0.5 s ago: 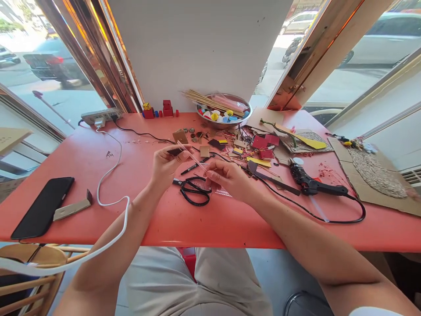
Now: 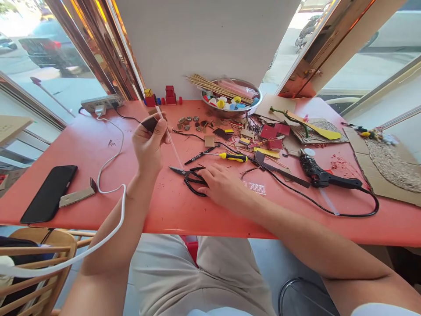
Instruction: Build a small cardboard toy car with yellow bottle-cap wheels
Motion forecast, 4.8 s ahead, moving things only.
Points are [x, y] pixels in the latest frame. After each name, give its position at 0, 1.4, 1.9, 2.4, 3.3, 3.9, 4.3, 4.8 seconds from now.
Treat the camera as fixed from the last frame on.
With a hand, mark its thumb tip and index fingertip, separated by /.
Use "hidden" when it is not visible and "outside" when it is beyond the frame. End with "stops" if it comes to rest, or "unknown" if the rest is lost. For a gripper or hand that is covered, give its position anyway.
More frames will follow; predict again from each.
folded brown cardboard piece: [151, 125] [187, 139] [190, 143] [192, 144] [184, 137] [202, 149] [203, 144] [207, 146]
thin pink plastic straw: [170, 140] [193, 162] [195, 167] [196, 168] [192, 156] [218, 158] [228, 165] [210, 160]
black scissors: [191, 179] [221, 160] [221, 161] [220, 162] [217, 165] [218, 175] stops
left hand: [167, 112]/[164, 117] [207, 143]/[200, 137] [209, 145]/[208, 142] [211, 146]/[208, 144] [207, 137]/[199, 136] [222, 156]/[215, 149] [211, 143]/[213, 143] [214, 144]/[216, 145]
right hand: [198, 185]/[195, 181] [222, 161]/[213, 172] [219, 162]/[212, 172] [206, 161]/[211, 173] [212, 170]/[224, 171] [210, 153]/[206, 161] [235, 133]/[231, 149] [209, 162]/[210, 165]

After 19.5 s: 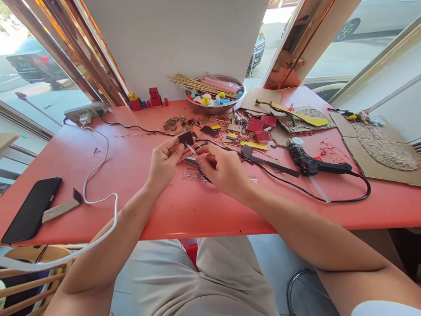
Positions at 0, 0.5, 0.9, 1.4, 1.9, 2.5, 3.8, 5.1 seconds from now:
folded brown cardboard piece: [185, 138] [187, 139] [188, 140] [187, 140] [186, 140] [185, 139] [191, 144] [190, 144]
left hand: [191, 141]/[193, 138] [193, 145]/[195, 137] [195, 147]/[199, 139] [192, 148]/[197, 138] [191, 148]/[197, 138] [190, 147]/[196, 138] [194, 150]/[205, 143] [196, 159]/[206, 146]
right hand: [195, 158]/[190, 158] [198, 156]/[196, 158] [196, 156]/[196, 160] [193, 156]/[198, 161] [188, 156]/[200, 160] [190, 152]/[194, 160] [198, 160]/[197, 165] [203, 159]/[199, 161]

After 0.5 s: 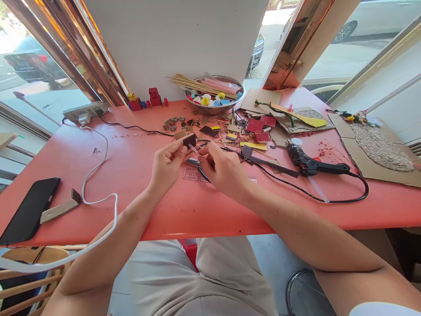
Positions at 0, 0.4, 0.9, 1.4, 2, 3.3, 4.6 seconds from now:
left hand: [193, 145]/[195, 137] [195, 147]/[199, 139] [193, 148]/[197, 139] [191, 149]/[197, 138] [190, 147]/[196, 138] [194, 150]/[205, 143] [196, 159]/[206, 146]
right hand: [198, 156]/[196, 158] [196, 156]/[196, 160] [193, 156]/[198, 161] [188, 156]/[200, 160] [190, 152]/[194, 160] [198, 160]/[197, 165] [203, 160]/[198, 161]

